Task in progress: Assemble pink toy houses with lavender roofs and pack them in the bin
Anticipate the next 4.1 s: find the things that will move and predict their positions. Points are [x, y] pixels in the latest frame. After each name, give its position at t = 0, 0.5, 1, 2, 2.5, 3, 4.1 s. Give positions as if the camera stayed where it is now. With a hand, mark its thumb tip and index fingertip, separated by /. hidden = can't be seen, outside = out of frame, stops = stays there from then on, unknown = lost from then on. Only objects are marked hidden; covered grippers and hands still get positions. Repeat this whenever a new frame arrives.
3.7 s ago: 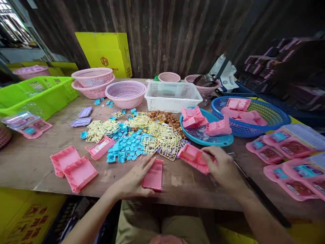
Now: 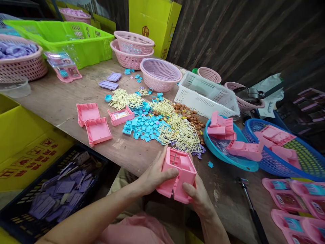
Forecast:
pink house wall panel: [169, 171] [172, 172] [178, 168] [155, 169] [155, 165] [156, 165] [151, 152]
pink house half with molded interior: [186, 178] [186, 177] [196, 162] [161, 163] [160, 160] [160, 160] [157, 151]
small black-handled hammer: [253, 211] [253, 211] [253, 211] [259, 220] [191, 186] [205, 176] [180, 177]
left hand: [178, 171]/[173, 147] [179, 163]/[176, 148] [192, 191]/[174, 154] [162, 147]/[155, 154] [156, 151]/[151, 140] [156, 150]/[152, 138] [148, 156]/[151, 131]
right hand: [183, 183]/[184, 154] [184, 176]/[181, 154] [166, 175]/[212, 162] [242, 191]/[245, 190] [194, 191]/[187, 175] [203, 188]/[207, 166] [181, 182]/[177, 164]

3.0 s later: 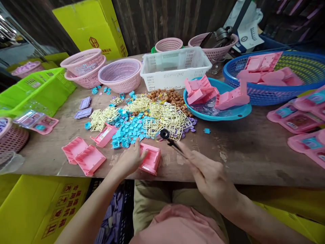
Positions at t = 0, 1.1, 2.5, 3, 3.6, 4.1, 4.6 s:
pink toy house with lavender roof: [321, 137] [321, 137] [321, 137] outside [266, 121] [265, 124] [265, 124]
pink house wall panel: [148, 163] [136, 156] [146, 157] [165, 156] [192, 154] [220, 147] [220, 147]
pink house half with molded interior: [150, 157] [140, 152] [155, 154] [170, 159] [194, 166] [216, 161] [216, 161]
pink house half with molded interior: [232, 98] [232, 98] [232, 98] [232, 98] [232, 98] [233, 99] [171, 145]
small black-handled hammer: [184, 153] [174, 162] [256, 156] [256, 153] stops
left hand: [146, 149]/[140, 140] [141, 158]/[130, 136] [140, 156]/[132, 150] unknown
right hand: [191, 165]/[179, 143] [178, 166]/[167, 152] [252, 151]/[244, 143] [313, 175]/outside [264, 121]/[271, 109] [231, 86]/[246, 83] [172, 158]/[159, 150]

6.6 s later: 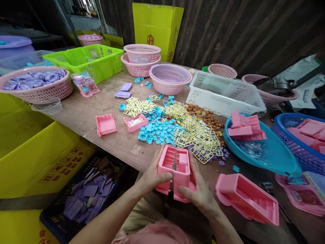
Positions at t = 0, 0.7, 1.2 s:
pink house wall panel: [166, 168] [169, 171] [171, 174]
pink house half with molded interior: [183, 174] [188, 176] [191, 177]
left hand: [172, 176]/[166, 144] [173, 171]/[170, 147] [181, 174]/[172, 147]

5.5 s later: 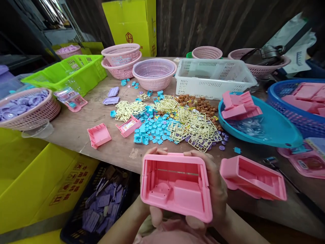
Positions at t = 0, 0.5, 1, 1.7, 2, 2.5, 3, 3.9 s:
pink house wall panel: [176, 165] [180, 162] [155, 164] [158, 164] [158, 163] [158, 168] [151, 167] hidden
pink house half with molded interior: [176, 195] [181, 188] [158, 157] [161, 157] [161, 157] [163, 163] [156, 163] hidden
small black-handled hammer: [297, 192] [297, 192] [306, 196] [209, 173] [203, 178] [215, 182] [204, 176] [265, 170]
right hand: [184, 213]/[192, 154] [200, 211]/[194, 152] [297, 187]/[292, 188] [201, 179]/[188, 158] [201, 182]/[186, 160] [204, 182]/[193, 161] [198, 180]/[186, 160] [250, 171]/[243, 148]

